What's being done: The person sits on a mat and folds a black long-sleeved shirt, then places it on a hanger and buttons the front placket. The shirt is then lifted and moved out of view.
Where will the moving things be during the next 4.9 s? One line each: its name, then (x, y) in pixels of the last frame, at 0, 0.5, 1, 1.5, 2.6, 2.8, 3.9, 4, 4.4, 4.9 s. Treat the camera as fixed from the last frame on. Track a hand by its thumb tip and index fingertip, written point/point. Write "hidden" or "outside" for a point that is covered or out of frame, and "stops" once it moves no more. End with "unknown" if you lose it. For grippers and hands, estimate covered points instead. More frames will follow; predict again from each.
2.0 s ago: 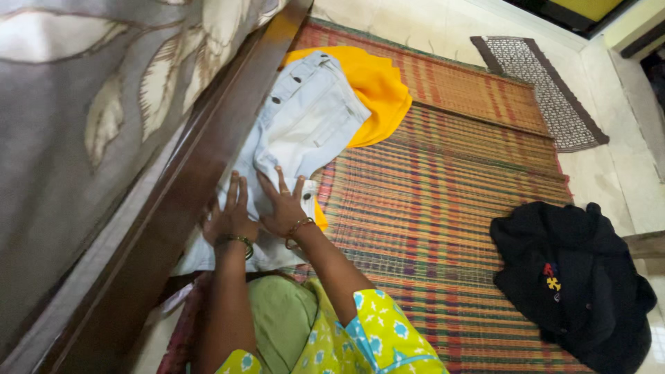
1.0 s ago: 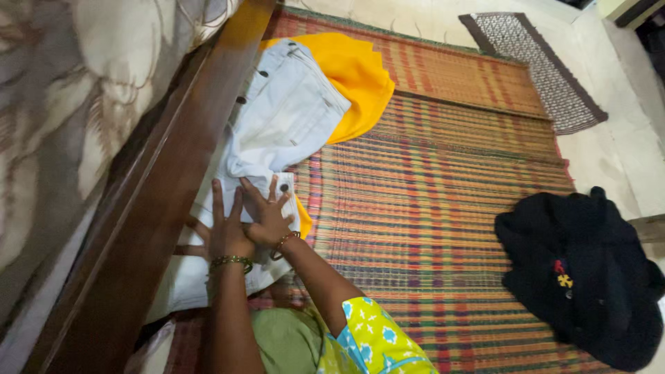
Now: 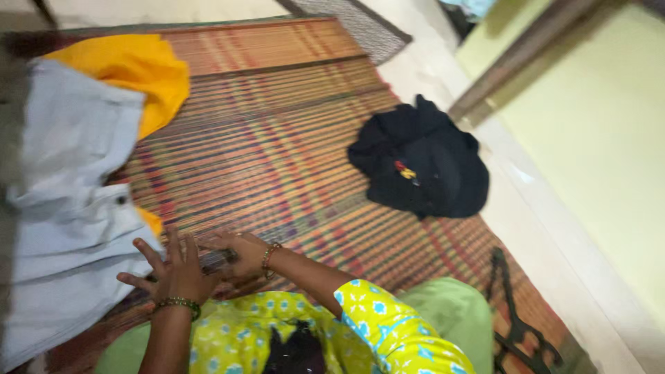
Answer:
black long-sleeved shirt: (421, 161) (421, 161) (421, 161) (434, 148) (418, 166) (406, 172) (324, 210) (327, 212) (317, 214) (311, 220)
left hand: (223, 280)/(188, 238) (355, 265)/(345, 228) (382, 229)/(381, 192) (394, 196)/(385, 179) (367, 223)/(370, 217) (350, 218)/(352, 212) (322, 252)/(324, 220) (309, 237)/(310, 220) (270, 235)/(269, 226) (270, 242)/(256, 223)
right hand: (216, 283)/(194, 242) (340, 257)/(333, 244) (404, 204)/(409, 192) (419, 190)/(436, 177) (420, 197)/(444, 180) (419, 190)/(436, 179) (385, 205)/(391, 195) (399, 202)/(412, 192) (399, 207)/(401, 208) (400, 197)/(399, 180)

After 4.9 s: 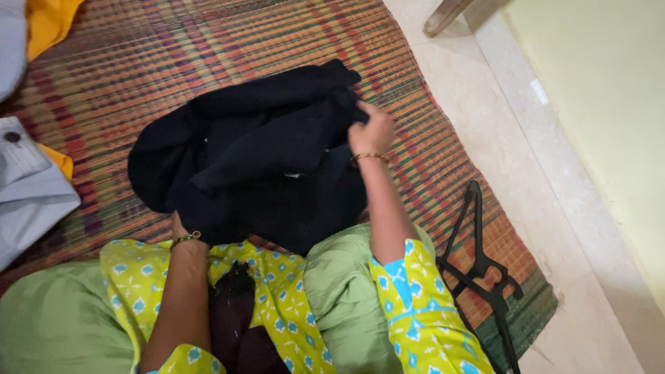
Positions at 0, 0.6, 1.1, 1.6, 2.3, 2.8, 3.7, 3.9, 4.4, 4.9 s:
black long-sleeved shirt: (260, 156) (254, 155) (250, 154) (253, 150) (229, 148) (224, 154) (240, 149) (236, 148) (210, 150) (218, 150)
white patterned shirt: hidden (352, 127) (325, 115) (338, 136) (415, 120) (409, 135) stops
left hand: (210, 181)/(196, 160) (245, 193)/(244, 153) (239, 200)/(237, 162) (229, 199)/(230, 164) (220, 200)/(217, 166) (230, 186)/(214, 151) (209, 225)/(205, 203) (204, 217)/(203, 205) (147, 188)/(138, 182) (220, 215)/(208, 195)
right hand: (361, 125)/(361, 104) (297, 132)/(295, 129) (319, 168)/(314, 137) (353, 149)/(362, 141) (440, 144)/(454, 149) (310, 165)/(311, 125) (320, 143)/(336, 112) (248, 226)/(245, 161) (292, 164)/(290, 150) (282, 178)/(279, 167)

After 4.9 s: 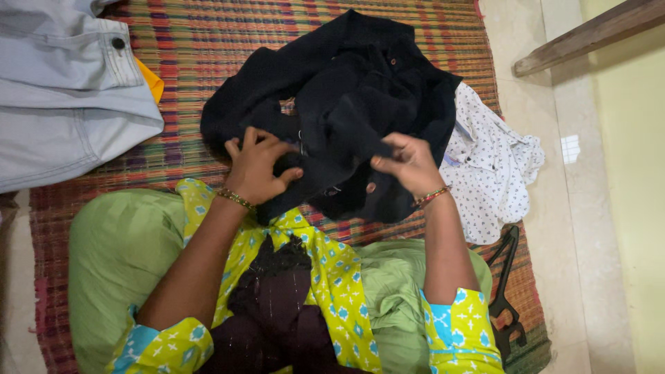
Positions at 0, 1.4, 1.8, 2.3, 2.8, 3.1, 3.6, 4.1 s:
black long-sleeved shirt: (335, 116) (348, 121) (352, 119) (345, 116) (347, 117) (353, 110) (350, 111) (354, 102)
left hand: (299, 177)/(293, 153) (320, 210)/(336, 155) (309, 181)/(319, 154) (341, 173)/(329, 119) (285, 178)/(301, 139) (263, 127)/(262, 130) (270, 128)/(267, 131) (265, 116)/(260, 141)
right hand: (373, 163)/(372, 150) (446, 131)/(460, 130) (434, 156)/(443, 147) (385, 148)/(375, 121) (438, 113)/(444, 93) (403, 125)/(425, 89) (331, 219)/(345, 203) (366, 142)/(380, 115)

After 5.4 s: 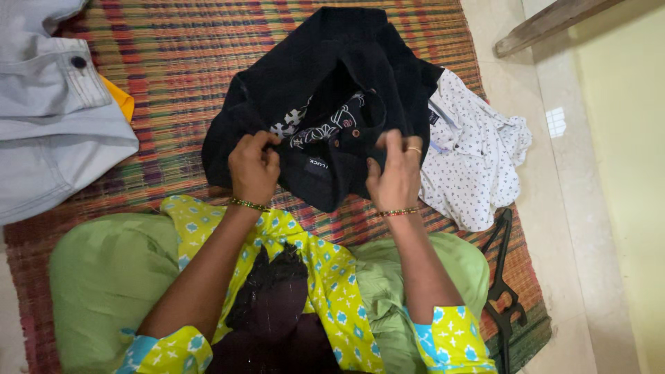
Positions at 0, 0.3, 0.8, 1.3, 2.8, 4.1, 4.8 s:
black long-sleeved shirt: (324, 109) (325, 109) (324, 111) (328, 121) (322, 177) (315, 174) (315, 149)
left hand: (271, 150)/(275, 139) (271, 150)/(277, 141) (277, 154)/(259, 124) (271, 187)/(289, 156) (344, 121)/(343, 119) (348, 75)/(363, 68) (305, 4)/outside
right hand: (373, 165)/(380, 142) (325, 187)/(332, 176) (339, 185)/(352, 159) (414, 195)/(417, 172) (356, 157)/(353, 137) (353, 155)/(354, 137) (395, 118)/(396, 111)

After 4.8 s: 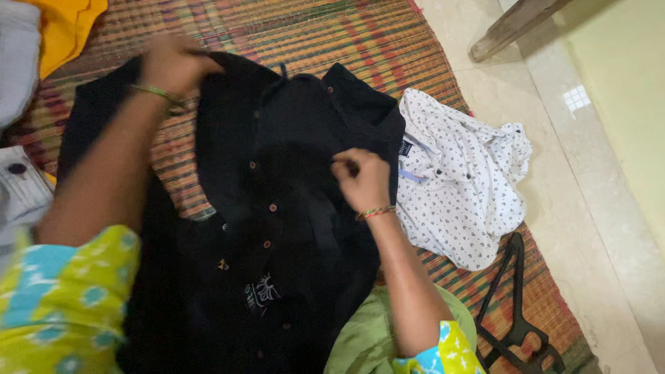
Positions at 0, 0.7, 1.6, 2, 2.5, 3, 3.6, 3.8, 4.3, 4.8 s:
black long-sleeved shirt: (265, 213) (249, 193) (244, 157) (247, 171) (248, 171) (245, 171) (245, 171) (237, 166) (240, 164) (243, 173)
left hand: (214, 71)/(207, 61) (80, 13)/(66, 3) (50, 24)/(40, 5) (81, 26)/(65, 14) (121, 22)/(116, 27) (197, 80)/(155, 28) (240, 226)/(216, 183) (267, 234)/(247, 197) (353, 286)/(351, 249) (357, 290)/(354, 250)
right hand: (336, 167)/(337, 159) (334, 138)/(329, 130) (403, 21)/(408, 11) (364, 8)/outside (324, 52)/(335, 19) (315, 87)/(302, 51) (300, 226)/(285, 180) (351, 166)/(356, 147) (389, 176)/(404, 180) (421, 142)/(411, 135)

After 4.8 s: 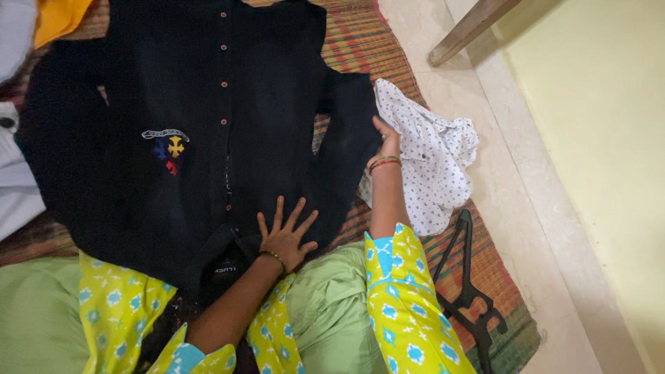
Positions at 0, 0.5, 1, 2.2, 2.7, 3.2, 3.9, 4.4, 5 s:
black long-sleeved shirt: (220, 140) (223, 139) (228, 140) (216, 156) (228, 143) (228, 143) (234, 136) (236, 134) (242, 135)
left hand: (317, 244)/(316, 211) (316, 233)/(312, 214) (328, 227)/(341, 186) (325, 229)/(335, 194) (334, 231)/(333, 211) (231, 252)/(228, 235) (80, 167)/(53, 162) (209, 233)/(230, 209) (214, 212)/(221, 206)
right hand: (375, 121)/(368, 116) (448, 99)/(439, 91) (499, 110)/(485, 96) (384, 158)/(385, 152) (347, 165)/(358, 148) (223, 233)/(206, 216) (195, 228)/(180, 203) (204, 158)/(220, 141) (218, 171)/(215, 167)

